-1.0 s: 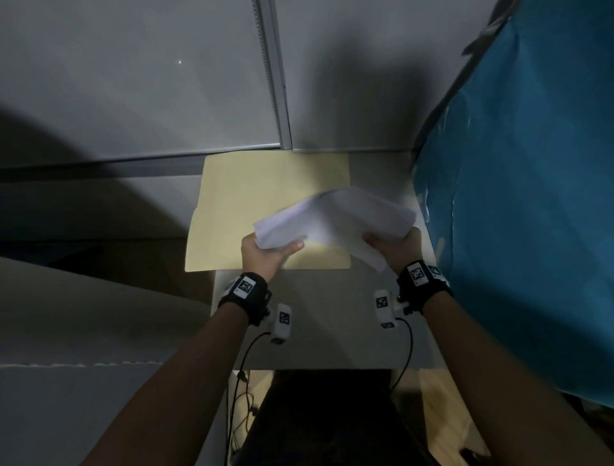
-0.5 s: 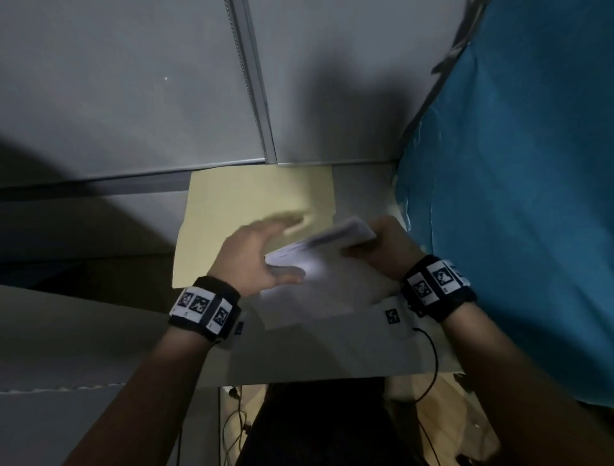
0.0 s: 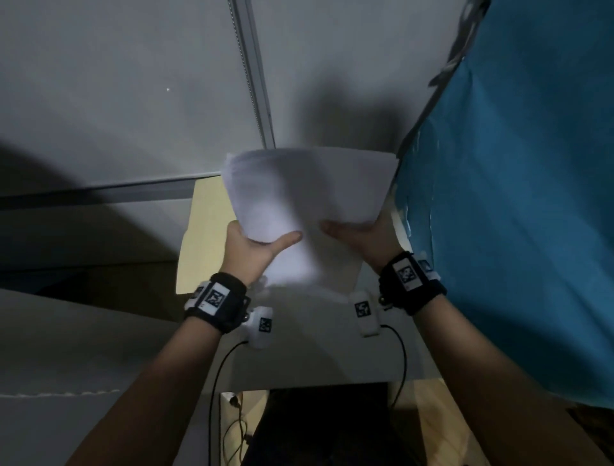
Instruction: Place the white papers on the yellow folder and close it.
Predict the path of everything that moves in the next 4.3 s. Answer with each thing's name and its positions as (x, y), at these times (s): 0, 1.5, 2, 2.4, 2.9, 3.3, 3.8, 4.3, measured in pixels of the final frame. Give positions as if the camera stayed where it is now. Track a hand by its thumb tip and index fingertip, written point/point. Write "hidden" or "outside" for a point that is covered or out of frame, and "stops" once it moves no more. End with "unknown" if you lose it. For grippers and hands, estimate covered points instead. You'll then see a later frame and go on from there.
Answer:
stack of white papers: (309, 213) (337, 216) (356, 222) (359, 266) (350, 268) (350, 270) (350, 270) (337, 228)
yellow folder: (205, 233) (258, 252) (296, 290) (302, 276) (302, 277) (304, 273) (341, 268) (297, 261)
left hand: (295, 237)/(279, 223) (280, 289)/(272, 258) (297, 323)/(276, 270) (299, 312)/(278, 261) (273, 297)/(220, 283) (263, 257)/(239, 261) (324, 296)/(296, 274) (273, 291)/(253, 271)
right hand: (328, 227)/(336, 208) (357, 239)/(363, 236) (373, 248)/(378, 241) (371, 279)/(386, 264) (367, 269)/(396, 253) (362, 270)/(394, 268) (393, 239)/(387, 253) (335, 280)/(339, 258)

